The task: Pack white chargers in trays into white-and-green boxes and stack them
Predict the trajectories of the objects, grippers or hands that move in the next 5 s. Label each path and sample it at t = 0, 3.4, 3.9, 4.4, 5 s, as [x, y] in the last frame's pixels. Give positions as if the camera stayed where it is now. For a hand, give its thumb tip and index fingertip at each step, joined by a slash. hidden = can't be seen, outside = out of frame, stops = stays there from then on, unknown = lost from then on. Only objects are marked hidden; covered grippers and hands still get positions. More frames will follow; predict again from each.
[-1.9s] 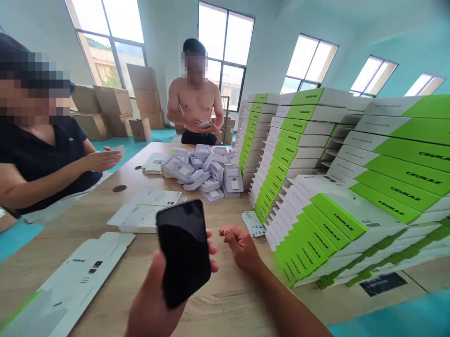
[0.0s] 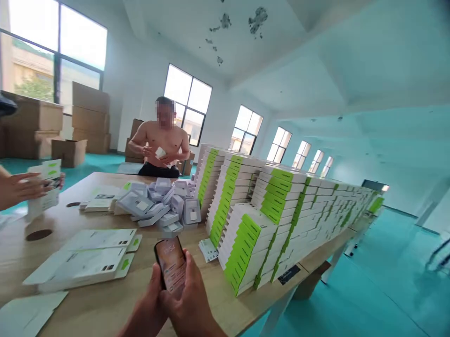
black smartphone: [171, 265] [276, 164] stops
plastic tray with white charger: hidden [192, 206] [192, 206] [191, 216] [196, 229]

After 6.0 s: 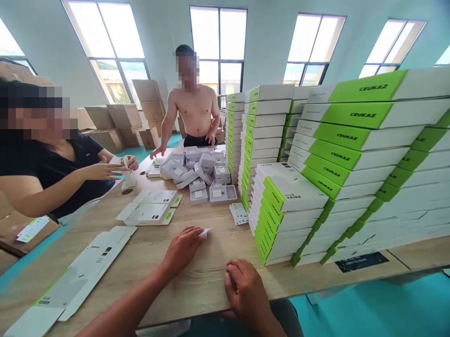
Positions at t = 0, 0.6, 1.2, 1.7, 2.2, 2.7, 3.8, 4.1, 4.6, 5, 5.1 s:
wide white-and-green box: [84, 271] [84, 271] [96, 267] [167, 270] [177, 251] [172, 237] [194, 245] [193, 240] [198, 238] [193, 245] [194, 245]
left hand: [206, 233]/[209, 230] [201, 234]/[201, 223] [82, 267]/[68, 256] [142, 286]/[143, 252] unknown
right hand: [231, 275]/[225, 275] [230, 279]/[226, 276] [206, 276]/[205, 273] [165, 280]/[168, 268] [169, 284]/[174, 256] [199, 230]/[187, 237] [196, 237]/[190, 242] [194, 234]/[191, 240] [205, 221]/[187, 225] [198, 231]/[184, 238] [199, 231]/[184, 238]

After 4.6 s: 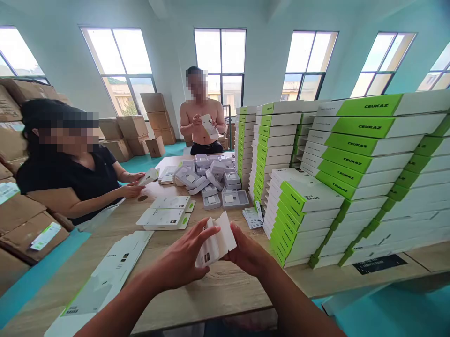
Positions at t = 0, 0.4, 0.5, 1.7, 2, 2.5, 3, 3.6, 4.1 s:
wide white-and-green box: [215, 242] [217, 244] [218, 245] [212, 249] [199, 242] [194, 248] [195, 254] stops
right hand: [230, 221]/[212, 226] [227, 230]/[212, 237] [229, 230]/[212, 238] [216, 246]/[223, 257] [216, 238]/[211, 234] [213, 247]/[209, 247] [215, 242]/[216, 238] [213, 245]/[217, 241] [213, 242]/[213, 242]

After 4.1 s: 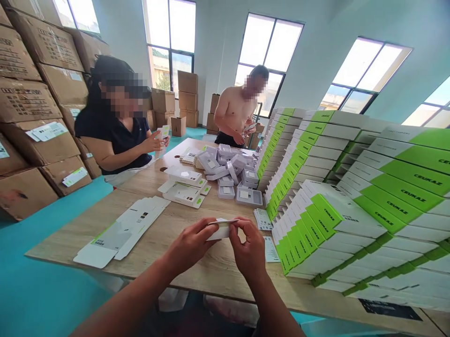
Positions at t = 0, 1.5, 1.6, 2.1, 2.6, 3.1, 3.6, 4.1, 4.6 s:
small white instruction card: [271, 250] [271, 250] [266, 242] [228, 224] [248, 197] hidden hidden hidden hidden
wide white-and-green box: [222, 229] [224, 232] [220, 213] [219, 214] [214, 204] [208, 202] [226, 220] [215, 250] [225, 267]
plastic tray with white charger: [249, 197] [249, 197] [249, 197] [249, 197] [249, 197] [241, 196] [247, 231] [214, 235] hidden
left hand: [216, 236]/[221, 232] [213, 226]/[222, 217] [217, 217]/[220, 205] [215, 220]/[216, 207] [211, 211]/[212, 202] [206, 207]/[206, 194] [215, 217]/[219, 209] [214, 256]/[201, 228] [207, 273]/[215, 259]
right hand: [232, 228]/[231, 227] [247, 247]/[251, 237] [245, 268]/[254, 251] [244, 241]/[235, 229] [241, 204]/[237, 192] [248, 209]/[245, 190] [241, 238]/[245, 211] [238, 261]/[246, 233] [238, 279]/[231, 265]

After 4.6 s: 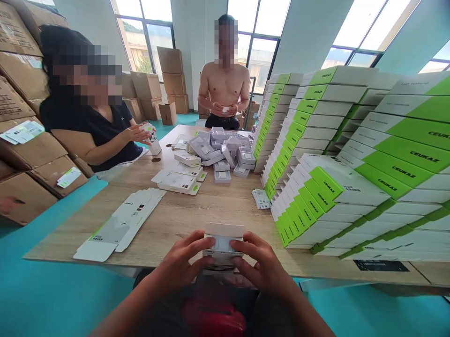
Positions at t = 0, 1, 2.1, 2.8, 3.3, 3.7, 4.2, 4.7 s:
wide white-and-green box: [223, 249] [224, 254] [257, 233] [340, 167] stops
small white-and-green box: [177, 182] [177, 182] [177, 182] [177, 182] [195, 218] [203, 211] [193, 199] [196, 200]
left hand: [207, 256]/[213, 242] [211, 253]/[212, 233] [242, 249]/[267, 246] [222, 220]/[227, 216] [204, 220]/[198, 223] [212, 225]/[195, 193] [202, 211]/[193, 187] [206, 211]/[201, 183]
right hand: [237, 258]/[229, 246] [233, 252]/[233, 244] [286, 253]/[272, 235] [245, 249]/[241, 247] [227, 235]/[226, 222] [210, 234]/[219, 215] [258, 204]/[258, 196] [256, 202]/[253, 201]

